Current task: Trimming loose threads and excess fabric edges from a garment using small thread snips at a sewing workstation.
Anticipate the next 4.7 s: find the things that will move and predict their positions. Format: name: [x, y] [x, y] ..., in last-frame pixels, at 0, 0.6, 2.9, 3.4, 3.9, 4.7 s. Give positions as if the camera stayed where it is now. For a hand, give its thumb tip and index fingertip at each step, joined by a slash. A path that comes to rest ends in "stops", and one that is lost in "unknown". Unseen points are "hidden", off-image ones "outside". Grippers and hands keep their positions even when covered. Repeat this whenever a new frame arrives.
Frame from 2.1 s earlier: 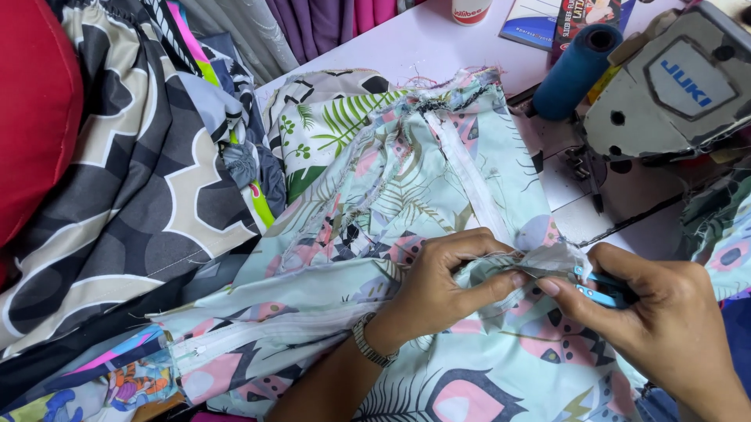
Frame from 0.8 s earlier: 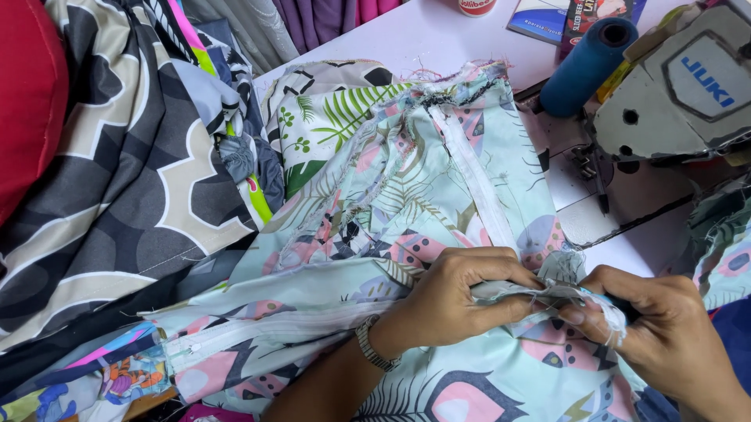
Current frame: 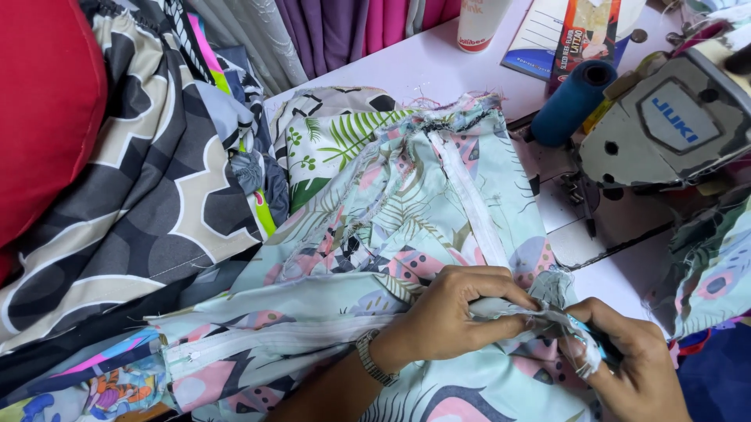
mint feather-print garment with white zipper: [440, 370] [436, 368] [491, 399] [488, 395] [494, 374] [514, 393]
blue thread snips: [587, 334] [575, 328] hidden hidden hidden [676, 299]
left hand: [531, 321]/[539, 308] [534, 323]/[539, 310] [327, 288]/[310, 278] [293, 220]/[295, 215] [305, 238]/[299, 212] [237, 344]/[35, 261]

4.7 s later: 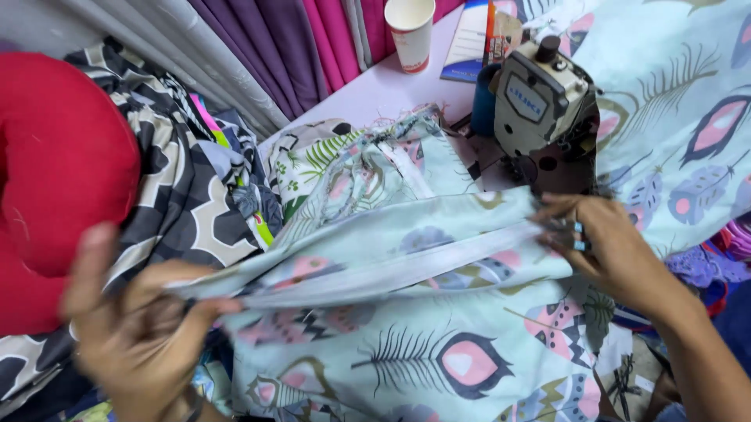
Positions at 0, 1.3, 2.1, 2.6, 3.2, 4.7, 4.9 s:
mint feather-print garment with white zipper: [428, 314] [353, 319] [372, 307] [368, 314] [420, 346] [419, 334] [419, 334]
blue thread snips: [577, 234] [556, 282] [559, 320] [577, 355] [590, 319] [575, 316] [574, 319]
left hand: [223, 297]/[99, 238] [450, 270]/[435, 272] [473, 284]/[492, 287] [480, 288]/[501, 292] [475, 293]/[482, 283] [474, 294]/[474, 283] [474, 294]/[475, 282]
right hand: [544, 247]/[546, 231] [546, 300]/[541, 268] [532, 310]/[529, 304] [551, 342]/[541, 334] [586, 327]/[576, 319] [559, 327]/[588, 317] [559, 333]/[586, 312]

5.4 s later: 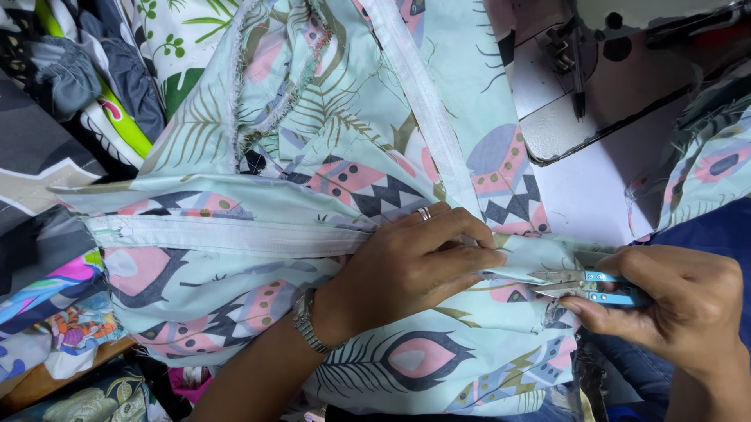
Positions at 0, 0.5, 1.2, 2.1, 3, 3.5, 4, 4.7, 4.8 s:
mint feather-print garment with white zipper: [397, 326] [395, 328] [387, 331] [385, 332] [381, 334] stops
blue thread snips: [590, 286] [601, 289] [582, 286] [580, 287] [573, 285] [596, 299] [592, 295] [576, 285] [577, 285]
left hand: [486, 264]/[495, 258] [486, 264]/[493, 258] [485, 265]/[490, 259] [484, 267]/[489, 257] [482, 265]/[483, 261] stops
right hand: [566, 306]/[608, 284] [573, 301]/[611, 288] [556, 303]/[604, 281] [555, 303]/[594, 281] [550, 300]/[602, 287] [571, 320]/[630, 307] [566, 304]/[619, 309] [549, 296]/[602, 288] [550, 293]/[602, 287]

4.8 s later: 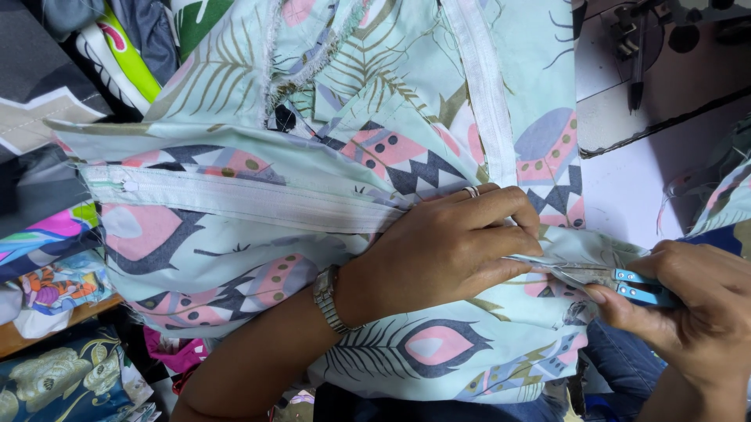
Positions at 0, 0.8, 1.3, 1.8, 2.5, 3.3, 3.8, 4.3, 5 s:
blue thread snips: [616, 282] [603, 281] [614, 281] [601, 278] [595, 276] [594, 279] [590, 275] [590, 269] [600, 270]
left hand: [530, 259]/[534, 253] [524, 260]/[530, 255] [524, 259]/[527, 255] [525, 260]/[528, 253] [524, 258]/[525, 253] [524, 259]/[525, 254] [522, 257]/[527, 250] [526, 258]/[521, 249] [464, 212]/[459, 226]
right hand: [588, 288]/[641, 286] [572, 294]/[624, 281] [581, 296]/[629, 275] [572, 291]/[625, 277] [568, 289]/[617, 272] [566, 299]/[620, 279] [562, 290]/[618, 279] [564, 280]/[615, 270] [573, 289]/[616, 270]

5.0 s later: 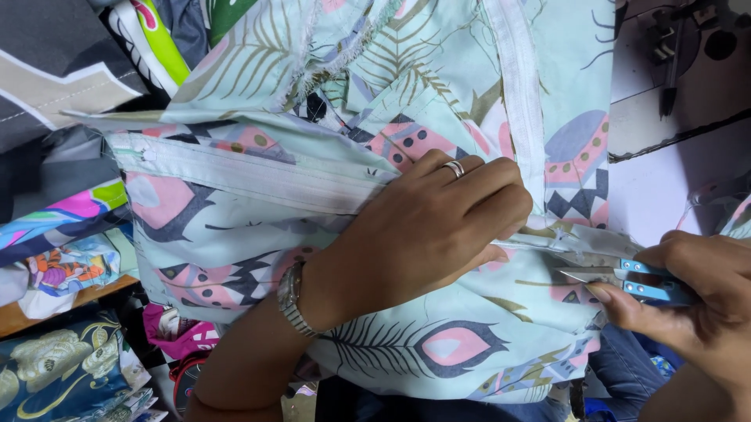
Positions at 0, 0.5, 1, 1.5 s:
blue thread snips: [623, 277] [611, 262] [602, 251] [603, 253]
left hand: [492, 212]/[491, 226] [500, 241]/[495, 222] [499, 248]/[490, 223] [495, 205]/[484, 216]
right hand: [594, 294]/[638, 277] [581, 280]/[624, 269] [572, 266]/[617, 253] [576, 266]/[623, 253]

